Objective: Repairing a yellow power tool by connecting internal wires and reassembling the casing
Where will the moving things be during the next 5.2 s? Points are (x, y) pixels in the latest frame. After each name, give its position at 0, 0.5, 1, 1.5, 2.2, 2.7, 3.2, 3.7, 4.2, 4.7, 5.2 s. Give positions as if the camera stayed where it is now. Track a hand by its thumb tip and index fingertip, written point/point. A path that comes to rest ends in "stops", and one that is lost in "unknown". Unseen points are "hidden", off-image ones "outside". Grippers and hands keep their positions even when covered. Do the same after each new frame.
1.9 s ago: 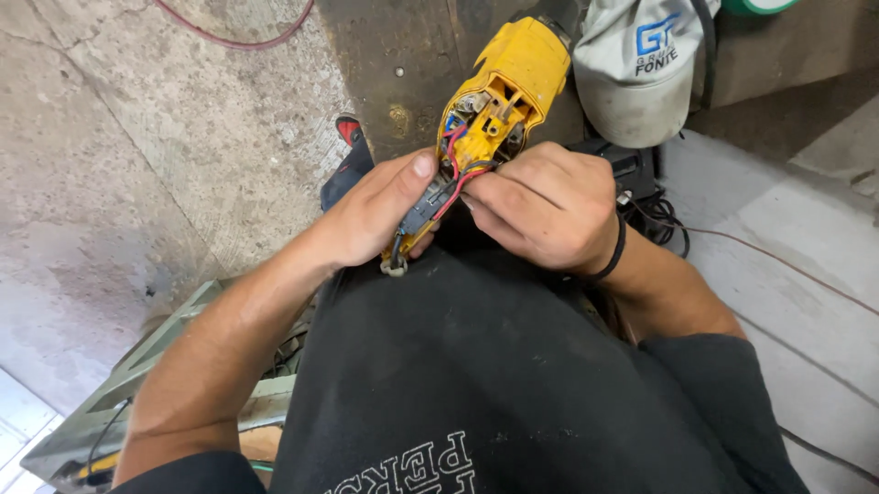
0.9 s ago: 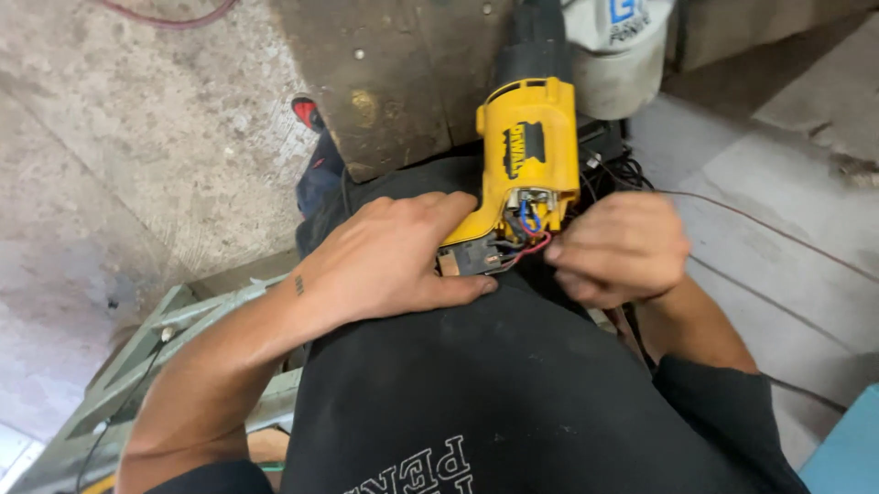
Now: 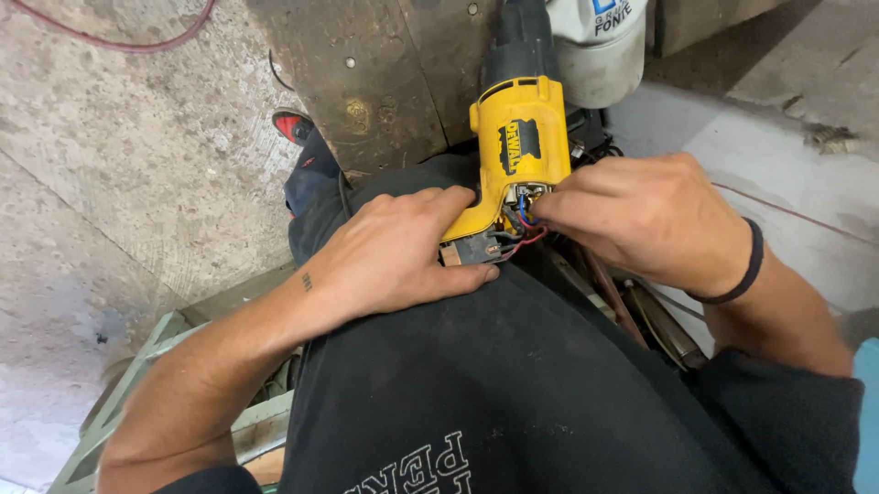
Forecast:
right hand: (549, 214)/(542, 204) (538, 215)/(538, 202) (555, 213)/(552, 210) (582, 226)/(561, 213) (542, 210)/(503, 236) (529, 225)/(533, 211) (531, 216)/(528, 204) (510, 232)/(505, 218) (508, 234)/(505, 224) (507, 238)/(501, 229) (506, 238)/(502, 231)

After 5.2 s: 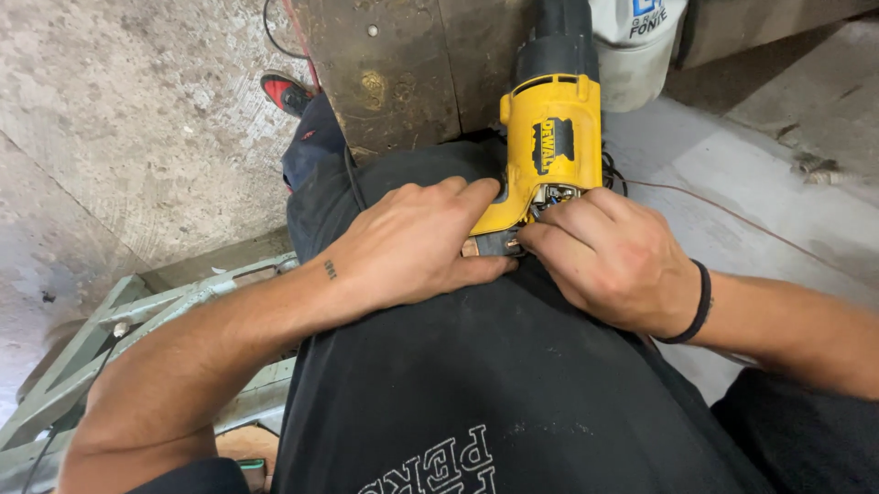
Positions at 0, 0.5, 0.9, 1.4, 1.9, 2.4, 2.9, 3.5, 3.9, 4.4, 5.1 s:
yellow DeWalt power drill: (552, 140) (551, 139) (551, 140) (551, 138) (550, 136) (548, 138) (488, 124) outside outside hidden hidden
left hand: (511, 268)/(480, 218) (509, 267)/(476, 217) (509, 268)/(477, 216) (508, 270)/(477, 215) (504, 268)/(481, 210) (503, 266)/(474, 215) (428, 271)/(422, 196) outside outside unknown
right hand: (534, 240)/(528, 232) (527, 241)/(528, 234) (540, 243)/(540, 229) (536, 236)/(531, 229) (529, 241)/(525, 229) (528, 244)/(524, 233) (559, 122)/(554, 104) outside unknown

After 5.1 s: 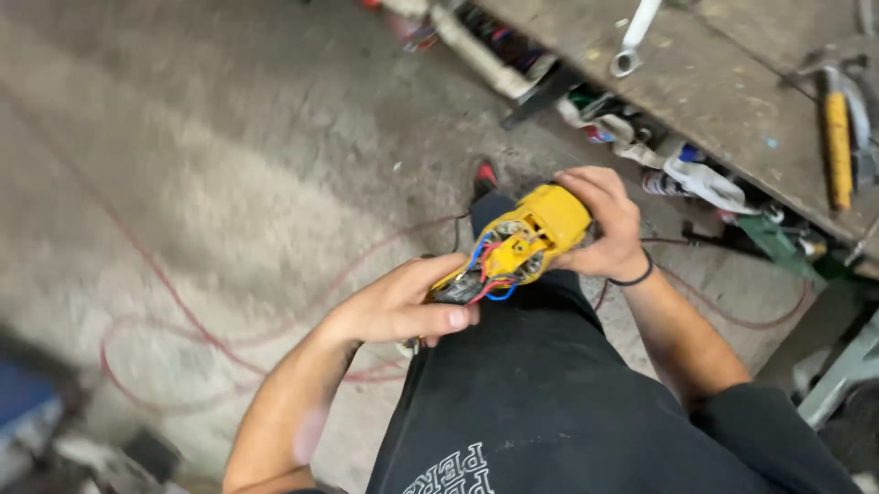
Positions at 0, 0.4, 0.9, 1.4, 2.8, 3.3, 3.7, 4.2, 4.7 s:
yellow DeWalt power drill: (525, 244) outside outside outside outside outside outside outside outside
red and blue combination pliers: hidden outside outside (678, 10) outside outside outside outside outside
left hand: (471, 321)/(483, 298) outside outside outside outside outside outside outside outside
right hand: (550, 264)/(565, 177) outside outside (665, 1)/(686, 3) outside outside outside outside outside

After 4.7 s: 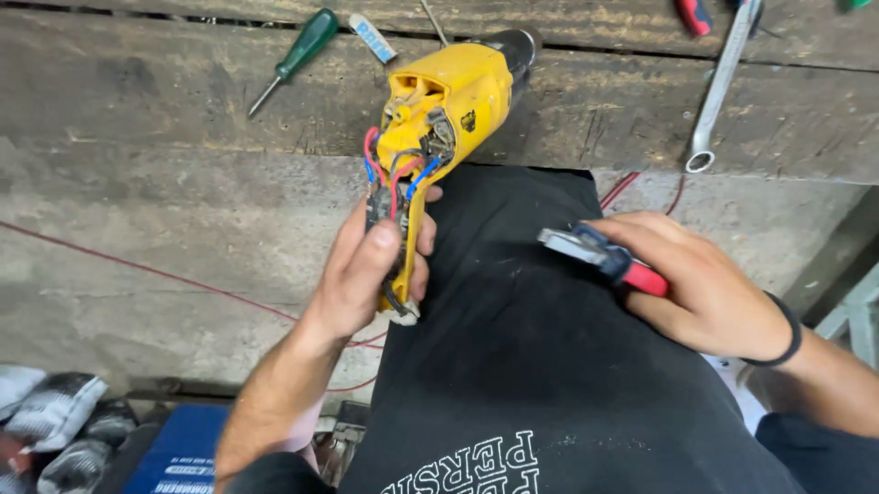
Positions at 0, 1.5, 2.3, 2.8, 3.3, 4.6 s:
yellow DeWalt power drill: (433, 123) (475, 139) (487, 136) (478, 129) (445, 130) (473, 133)
red and blue combination pliers: (607, 255) (554, 235) (556, 236) (552, 220) (531, 215) (583, 166)
left hand: (394, 226)/(431, 194) (461, 256)/(464, 240) (464, 262)/(474, 223) (432, 247)/(465, 208) (392, 226)/(456, 192) (442, 251)/(460, 220)
right hand: (641, 294)/(594, 230) (573, 256)/(564, 194) (580, 258)/(553, 185) (579, 229)/(564, 172) (572, 213)/(550, 162) (586, 184)/(590, 142)

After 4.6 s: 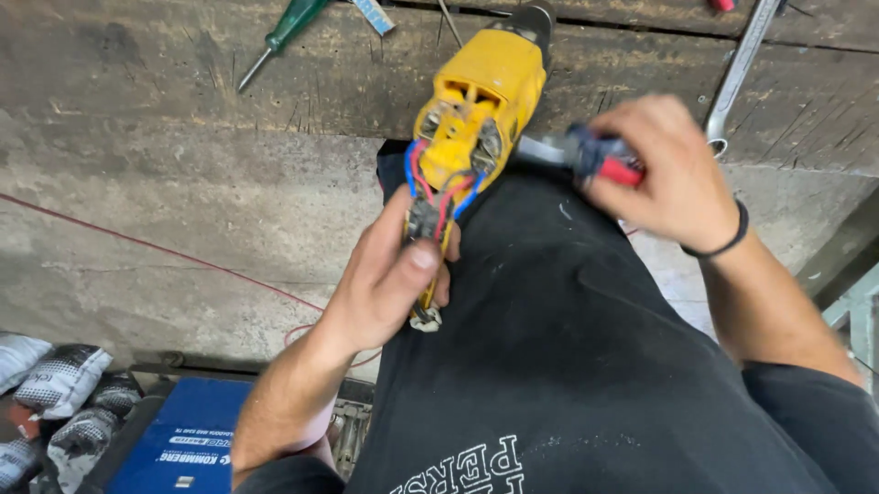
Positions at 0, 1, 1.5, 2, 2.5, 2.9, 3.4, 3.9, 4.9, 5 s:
yellow DeWalt power drill: (470, 123) (526, 100) (511, 101) (507, 95) outside outside (212, 208) (254, 191) (305, 170) (295, 153)
red and blue combination pliers: (588, 155) (631, 96) stops
left hand: (432, 249)/(455, 213) (514, 295)/(483, 235) (506, 295)/(479, 235) (487, 300)/(460, 232) (266, 225)/(289, 151) (51, 207)/(42, 117) (265, 169)/(218, 135) (318, 103)/(287, 110) (332, 100)/(288, 87) unknown
right hand: (589, 176)/(596, 132) (521, 262)/(499, 212) (488, 231)/(489, 218) (489, 233)/(463, 182) (548, 167)/(571, 141) (509, 188)/(512, 175) (530, 220)/(533, 201) (542, 259)/(543, 242) (548, 233)/(548, 221) (540, 230)/(540, 218)

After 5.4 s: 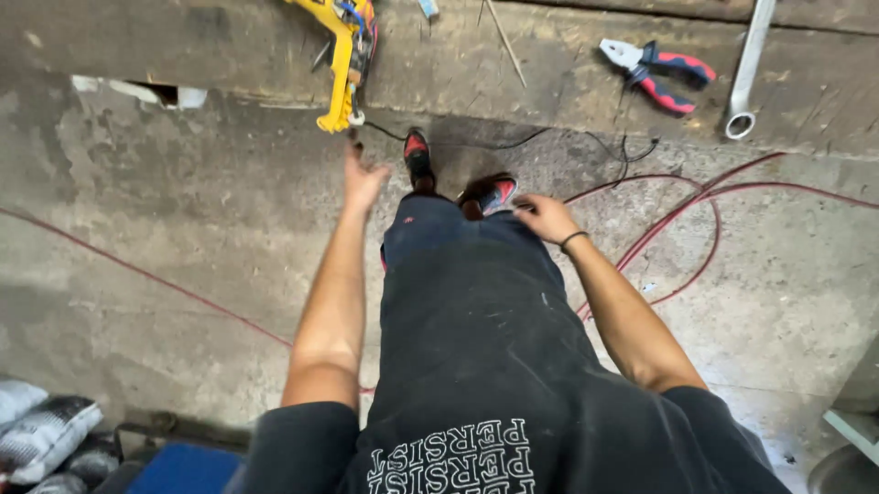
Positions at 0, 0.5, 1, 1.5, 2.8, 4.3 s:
black power cord: (508, 144) (401, 174) (508, 204) (561, 220) outside outside
left hand: (386, 163)/(350, 142) (382, 159)/(397, 161) (386, 158)/(403, 163) (535, 233)/(558, 199) (415, 176)/(432, 153) outside
right hand: (516, 214)/(515, 203) (425, 215)/(424, 170) (637, 235)/(631, 228) (557, 243)/(566, 245) (700, 137)/(661, 130) outside

